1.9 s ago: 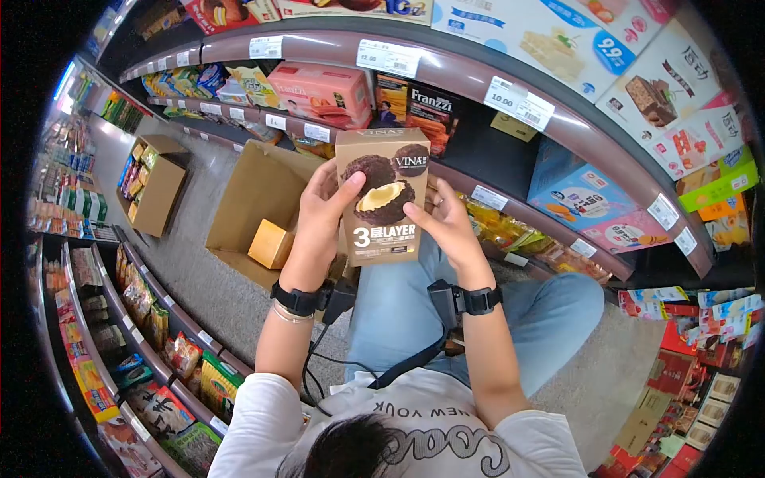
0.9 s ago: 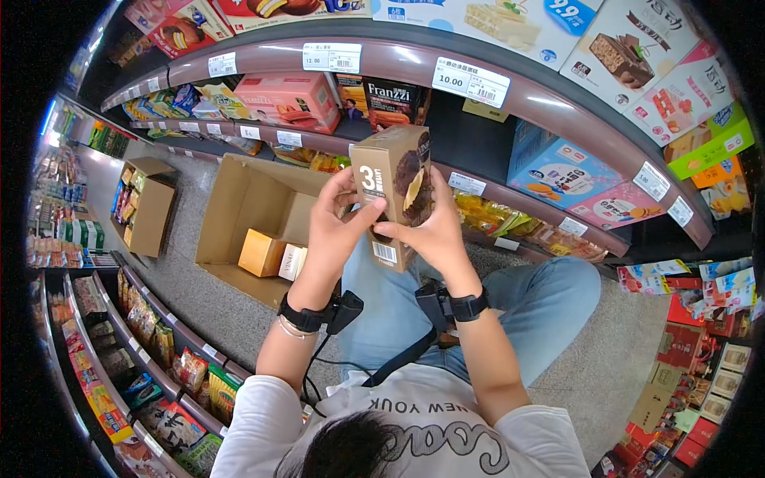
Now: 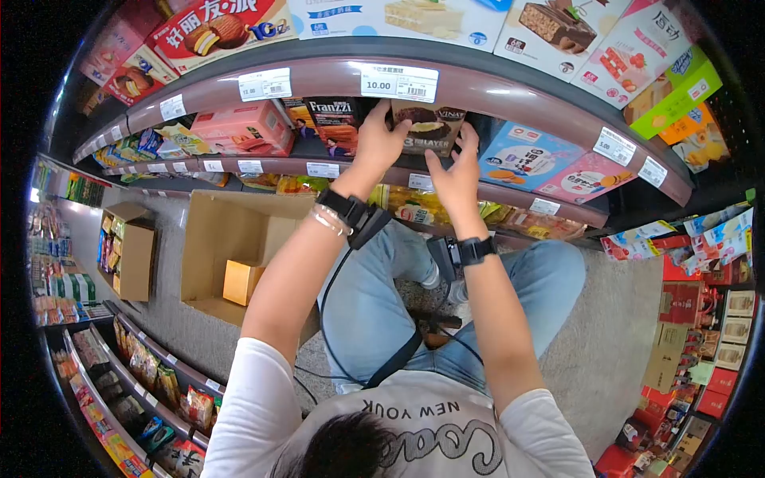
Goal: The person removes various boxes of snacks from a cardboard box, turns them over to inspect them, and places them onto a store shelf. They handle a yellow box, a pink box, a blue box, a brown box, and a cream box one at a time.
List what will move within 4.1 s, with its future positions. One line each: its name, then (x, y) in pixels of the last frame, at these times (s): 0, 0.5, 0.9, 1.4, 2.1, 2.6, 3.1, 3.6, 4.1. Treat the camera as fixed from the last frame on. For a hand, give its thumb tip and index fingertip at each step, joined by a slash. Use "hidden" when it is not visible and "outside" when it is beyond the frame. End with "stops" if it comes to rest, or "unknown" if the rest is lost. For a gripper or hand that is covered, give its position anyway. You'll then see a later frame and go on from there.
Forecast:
brown VINA 3-layer cake box: (427, 128) (436, 124) (438, 121) (435, 121) (431, 110) stops
left hand: (409, 122)/(395, 98) (422, 113)/(416, 96) (421, 106)/(420, 94) (417, 112)/(415, 100) (268, 230)/(270, 219) (287, 269)/(279, 261) (297, 281)/(289, 278) (310, 289)/(300, 284) (303, 288)/(293, 285)
right hand: (428, 152)/(463, 122) (440, 128)/(470, 104) (440, 124)/(467, 103) (439, 122)/(463, 106) (303, 216)/(306, 203) (241, 256)/(245, 246) (262, 262)/(266, 256) (271, 256)/(279, 254) (273, 254)/(279, 253)

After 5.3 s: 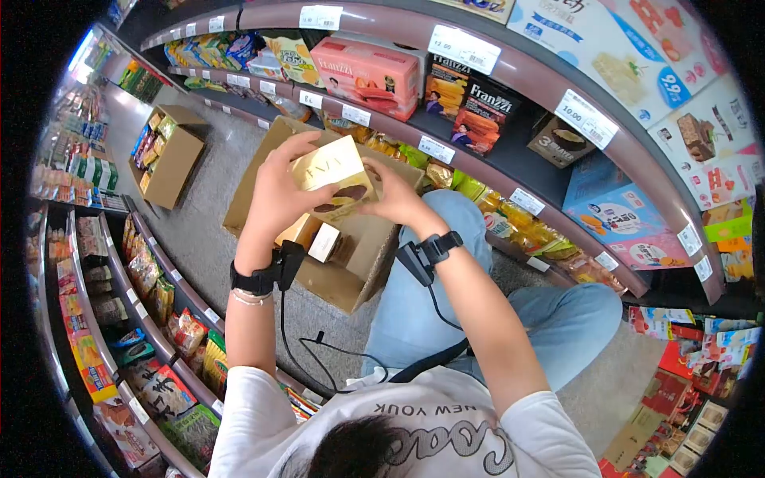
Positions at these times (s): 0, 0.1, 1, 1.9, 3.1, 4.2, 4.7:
yellow VINA 3-layer cake box: (335, 179) (342, 178) (465, 176) (557, 170) (559, 160) (561, 154) (561, 154)
left hand: (327, 189)/(315, 144) (344, 185)/(329, 133) (468, 200)/(422, 135) (553, 201)/(543, 142) (558, 178)/(552, 130) (333, 203)/(329, 195) (333, 240)/(328, 229)
right hand: (356, 211)/(360, 161) (365, 212)/(371, 165) (469, 233)/(490, 194) (557, 194)/(585, 172) (570, 172)/(590, 159) (303, 189)/(312, 168) (333, 202)/(341, 198)

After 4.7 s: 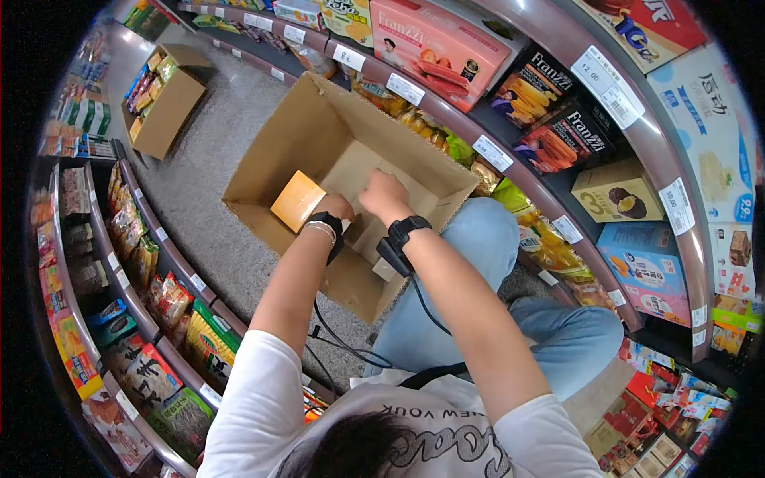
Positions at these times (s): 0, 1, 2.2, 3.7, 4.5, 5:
cream VINA 3-layer cake box: (345, 222) (356, 193) (594, 298) (626, 283) (647, 259) (644, 237)
left hand: (347, 222)/(341, 208) (359, 207)/(351, 176) (604, 263)/(588, 199) (614, 279)/(605, 222) (628, 264)/(620, 228) (616, 226)/(612, 204)
right hand: (363, 189)/(371, 184) (370, 199)/(376, 173) (517, 302)/(589, 228) (593, 299)/(606, 277) (613, 263)/(656, 243) (623, 243)/(650, 228)

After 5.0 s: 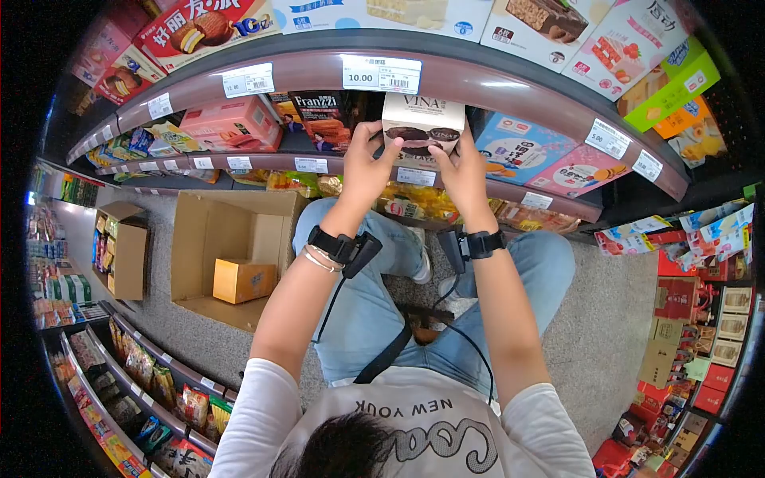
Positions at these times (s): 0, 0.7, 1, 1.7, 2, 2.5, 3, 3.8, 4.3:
left hand: (400, 141)/(387, 127) (403, 141)/(393, 115) (403, 139)/(393, 112) (407, 141)/(396, 115) (403, 143)/(393, 116) (386, 105)/(403, 97) (384, 98)/(409, 99) (389, 102)/(413, 104) (331, 164)/(344, 160)
right hand: (435, 148)/(456, 112) (435, 144)/(455, 110) (434, 141)/(458, 106) (435, 144)/(462, 108) (435, 146)/(461, 110) (423, 143)/(447, 115) (417, 142)/(439, 117) (417, 142)/(439, 119) (412, 187)/(433, 160)

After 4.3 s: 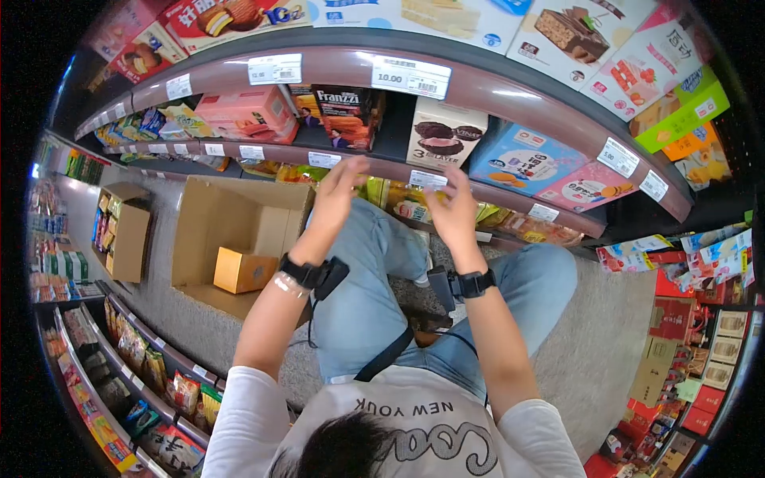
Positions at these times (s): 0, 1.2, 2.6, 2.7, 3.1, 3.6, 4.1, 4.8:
brown VINA 3-layer cake box: hidden hidden hidden (311, 280) (318, 287) (288, 267) (250, 239) (315, 162)
left hand: (350, 160)/(362, 158) (320, 260)/(322, 254) (315, 267)/(308, 257) (313, 266)/(307, 257) (322, 282)/(317, 272) (283, 271)/(271, 250) (245, 244)/(235, 222) (296, 182)/(258, 120)
right hand: (426, 190)/(448, 165) (245, 218)/(251, 202) (271, 224)/(284, 207) (270, 224)/(283, 207) (268, 224)/(282, 207) (267, 227)/(276, 214) (262, 233)/(260, 211) (336, 195)/(361, 145)

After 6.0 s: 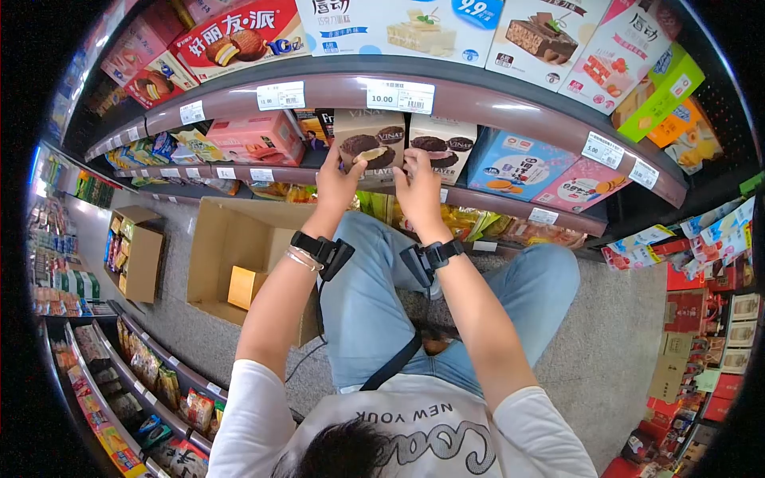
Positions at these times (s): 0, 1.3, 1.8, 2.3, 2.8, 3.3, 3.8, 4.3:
brown VINA 3-layer cake box: (369, 147) (394, 141) (398, 146) (399, 144) (394, 145) stops
black and red Franzzi cookie box: (326, 124) (326, 124) (326, 124) (326, 124) (326, 124) (346, 136) (344, 138) (308, 136)
left hand: (365, 163)/(346, 140) (386, 157)/(371, 133) (386, 162)/(372, 136) (378, 162)/(368, 141) (378, 162)/(367, 146) (349, 138)/(323, 120) (337, 140)/(327, 125) (303, 143)/(296, 128)
right hand: (397, 169)/(407, 151) (404, 169)/(426, 144) (403, 172)/(429, 148) (402, 175)/(427, 152) (401, 166)/(422, 127) (400, 166)/(407, 127) stops

